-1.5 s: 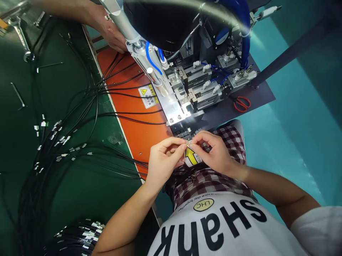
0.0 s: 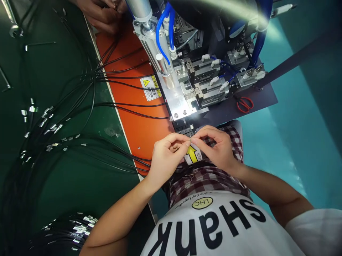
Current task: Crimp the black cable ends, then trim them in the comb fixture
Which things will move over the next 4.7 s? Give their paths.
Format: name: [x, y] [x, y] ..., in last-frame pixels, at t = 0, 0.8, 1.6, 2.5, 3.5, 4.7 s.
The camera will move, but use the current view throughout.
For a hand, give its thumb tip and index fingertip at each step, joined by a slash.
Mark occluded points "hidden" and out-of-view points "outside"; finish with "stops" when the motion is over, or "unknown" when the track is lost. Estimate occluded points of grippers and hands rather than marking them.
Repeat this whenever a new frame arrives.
black cable with stripped end: [137, 158] [140, 144] [140, 144] [140, 143] [140, 143] [135, 139]
left hand: [191, 143]/[190, 142] [178, 134]/[186, 128] [179, 134]/[187, 128] [179, 135]/[187, 128] [180, 135]/[187, 128] [169, 147]/[176, 134]
right hand: [196, 139]/[195, 142] [194, 124]/[195, 127] [194, 123]/[195, 127] [194, 122]/[194, 124] [196, 126]/[196, 128] [193, 121]/[197, 129]

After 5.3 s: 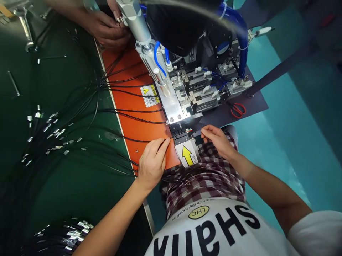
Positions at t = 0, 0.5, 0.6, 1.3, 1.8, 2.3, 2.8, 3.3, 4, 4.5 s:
black cable with stripped end: [136, 141] [137, 125] stops
black cable with stripped end: hidden [133, 167] [130, 169] [139, 168] [134, 160] [136, 156] [133, 156] [132, 159] stops
left hand: [163, 152]/[171, 138] [134, 162]/[144, 158] [124, 166]/[130, 167] [149, 165]/[155, 165] [185, 155]/[190, 151] [184, 153]/[187, 151] [183, 148]/[183, 145] [181, 144]/[182, 146] [180, 144]/[178, 144] [181, 145]/[180, 147]
right hand: [202, 129]/[203, 134] [211, 131]/[211, 134] [213, 130]/[213, 134] [195, 156]/[189, 144] [192, 154]/[191, 148] [194, 142]/[193, 147] [186, 148]/[188, 146] [187, 148]/[188, 150] [184, 146]/[184, 149] [186, 145]/[187, 148]

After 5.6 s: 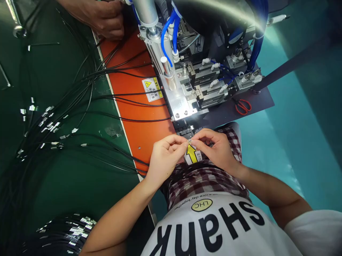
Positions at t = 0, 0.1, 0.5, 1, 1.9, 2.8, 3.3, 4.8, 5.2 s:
black cable with stripped end: [137, 159] [137, 159] [138, 159] [139, 141] stops
left hand: [190, 143]/[188, 146] [190, 143]/[188, 146] [192, 144]/[189, 144] [179, 136]/[187, 130] [178, 134]/[188, 128] [180, 133]/[189, 127] [181, 133]/[189, 126] [181, 135]/[189, 128] [182, 134]/[187, 129]
right hand: [192, 142]/[192, 144] [193, 141]/[192, 144] [196, 140]/[196, 144] [195, 125]/[195, 128] [195, 123]/[195, 126] [195, 123]/[195, 126] [195, 123]/[196, 126] [196, 123]/[195, 125] [201, 124]/[196, 123]

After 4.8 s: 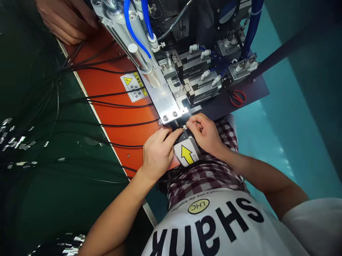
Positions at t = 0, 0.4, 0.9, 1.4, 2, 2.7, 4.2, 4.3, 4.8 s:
black cable with stripped end: [126, 146] [126, 146] [125, 143] [127, 135] [126, 113] stops
black cable with stripped end: hidden hidden hidden hidden hidden [112, 174] [117, 166] stops
left hand: [172, 139]/[181, 129] [174, 138]/[179, 131] [170, 141]/[176, 132] [154, 157]/[165, 142] [139, 172]/[149, 165] [173, 175]/[177, 171] [178, 152]/[182, 155] [177, 152]/[182, 155] [182, 150]/[182, 146]
right hand: [188, 123]/[188, 126] [194, 125]/[188, 123] [186, 123]/[190, 128] [186, 125]/[190, 130] [217, 131]/[212, 131] [215, 138]/[207, 139] [187, 147]/[185, 146] [185, 147]/[185, 147] [188, 148]/[188, 152]

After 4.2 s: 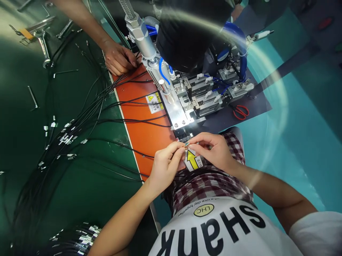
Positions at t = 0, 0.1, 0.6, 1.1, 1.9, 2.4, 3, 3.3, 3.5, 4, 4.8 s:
black cable with stripped end: [142, 154] [142, 154] [141, 154] [141, 155] [141, 155] [142, 155] [144, 146] [144, 145] stops
left hand: [184, 150]/[187, 153] [184, 150]/[187, 153] [187, 148]/[187, 146] [186, 147]/[187, 145] [187, 148]/[186, 149] [187, 151]/[188, 147] [177, 143]/[185, 137] stops
right hand: [191, 146]/[190, 146] [190, 146]/[190, 147] [192, 148]/[192, 151] [190, 148]/[191, 152] [190, 147]/[188, 147] [196, 144]/[196, 147] [193, 132]/[194, 134] stops

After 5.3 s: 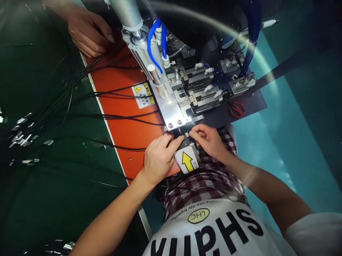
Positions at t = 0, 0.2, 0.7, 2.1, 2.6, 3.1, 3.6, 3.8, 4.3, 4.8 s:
black cable with stripped end: hidden hidden hidden hidden [134, 201] [126, 193] [126, 197] [129, 190] stops
left hand: [174, 145]/[182, 137] [174, 146]/[183, 137] [172, 146]/[181, 138] [164, 158]/[174, 143] [175, 209]/[184, 200] [175, 184]/[180, 178] [179, 180]/[184, 174] [186, 179]/[189, 172] [189, 171]/[190, 168] [190, 166]/[192, 162]
right hand: [190, 133]/[192, 137] [191, 131]/[192, 135] [189, 132]/[192, 137] [189, 132]/[192, 137] [209, 137]/[210, 141] [190, 180]/[187, 179] [193, 174]/[191, 169] [194, 173]/[192, 173] [194, 171]/[196, 166] [194, 166]/[195, 167]

